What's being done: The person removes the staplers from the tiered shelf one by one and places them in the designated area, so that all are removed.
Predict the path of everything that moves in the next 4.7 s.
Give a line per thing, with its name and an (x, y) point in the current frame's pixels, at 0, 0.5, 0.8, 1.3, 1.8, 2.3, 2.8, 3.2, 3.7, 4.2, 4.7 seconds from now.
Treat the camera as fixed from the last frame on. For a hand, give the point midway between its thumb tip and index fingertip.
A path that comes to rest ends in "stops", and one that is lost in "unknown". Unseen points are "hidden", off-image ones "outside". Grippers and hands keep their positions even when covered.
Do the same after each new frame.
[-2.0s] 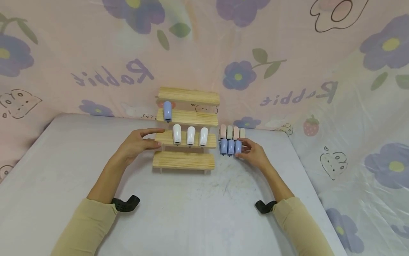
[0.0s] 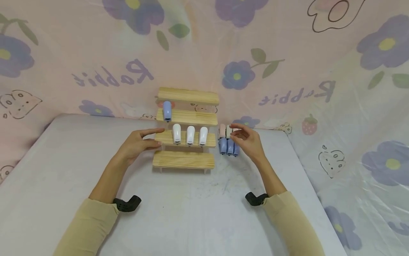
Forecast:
blue mini stapler: (167, 110) (167, 110) (167, 110) (167, 110) (167, 110) (167, 110) (167, 110) (167, 110) (171, 109) (180, 110) (192, 111)
right hand: (234, 131) (223, 123) (217, 118) (203, 113) (187, 108) (175, 107) (167, 108) (166, 108) (170, 107) (181, 108) (194, 111)

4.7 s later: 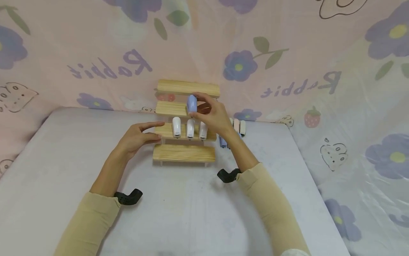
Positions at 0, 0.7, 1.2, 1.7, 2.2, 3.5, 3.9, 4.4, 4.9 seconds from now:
blue mini stapler: (192, 105) (208, 106) (219, 108) (229, 116) (238, 121) (247, 136) (246, 140) stops
right hand: (194, 104) (209, 105) (221, 107) (231, 115) (240, 121) (250, 136) (248, 139) (247, 142) (250, 139)

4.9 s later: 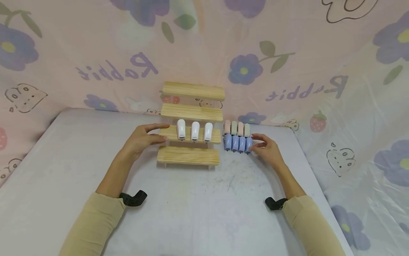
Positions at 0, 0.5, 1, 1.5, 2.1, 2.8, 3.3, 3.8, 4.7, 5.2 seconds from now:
white mini stapler: (208, 132) (208, 132) (208, 132) (208, 132) (208, 132) (208, 132) (207, 132) (210, 134) (228, 136) (232, 143)
right hand: (254, 142) (252, 137) (245, 135) (234, 134) (223, 132) (216, 131) (210, 132) (212, 134) (230, 136) (235, 143)

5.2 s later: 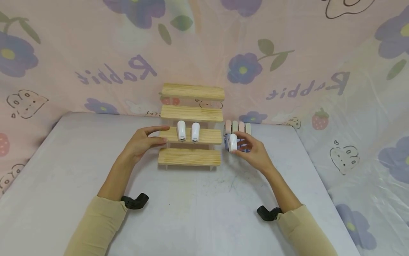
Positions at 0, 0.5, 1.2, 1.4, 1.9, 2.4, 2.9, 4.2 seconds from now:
white mini stapler: (233, 143) (236, 149) (234, 155) (234, 156) (234, 157) (234, 158) (235, 162) (235, 162)
right hand: (236, 143) (240, 150) (238, 155) (237, 156) (237, 157) (238, 158) (244, 151) (224, 133)

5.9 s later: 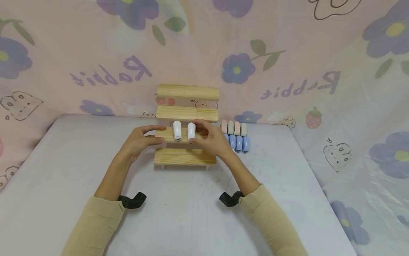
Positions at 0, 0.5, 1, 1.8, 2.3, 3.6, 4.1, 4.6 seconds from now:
white mini stapler: (191, 132) (194, 131) (200, 132) (215, 136) (226, 140) (240, 154) (238, 158) (237, 158)
right hand: (191, 132) (194, 131) (202, 131) (219, 135) (230, 139) (244, 155) (240, 157) (241, 158)

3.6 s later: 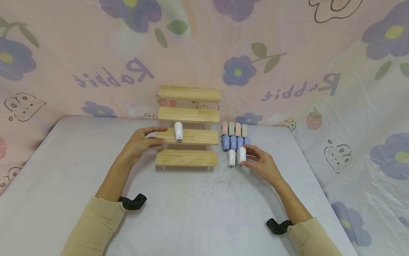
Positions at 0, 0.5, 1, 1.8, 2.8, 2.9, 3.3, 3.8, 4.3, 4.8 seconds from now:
right hand: (245, 156) (241, 158) (242, 159) (245, 151) (222, 135) (220, 134) (207, 131) (196, 131) (186, 131) (181, 131)

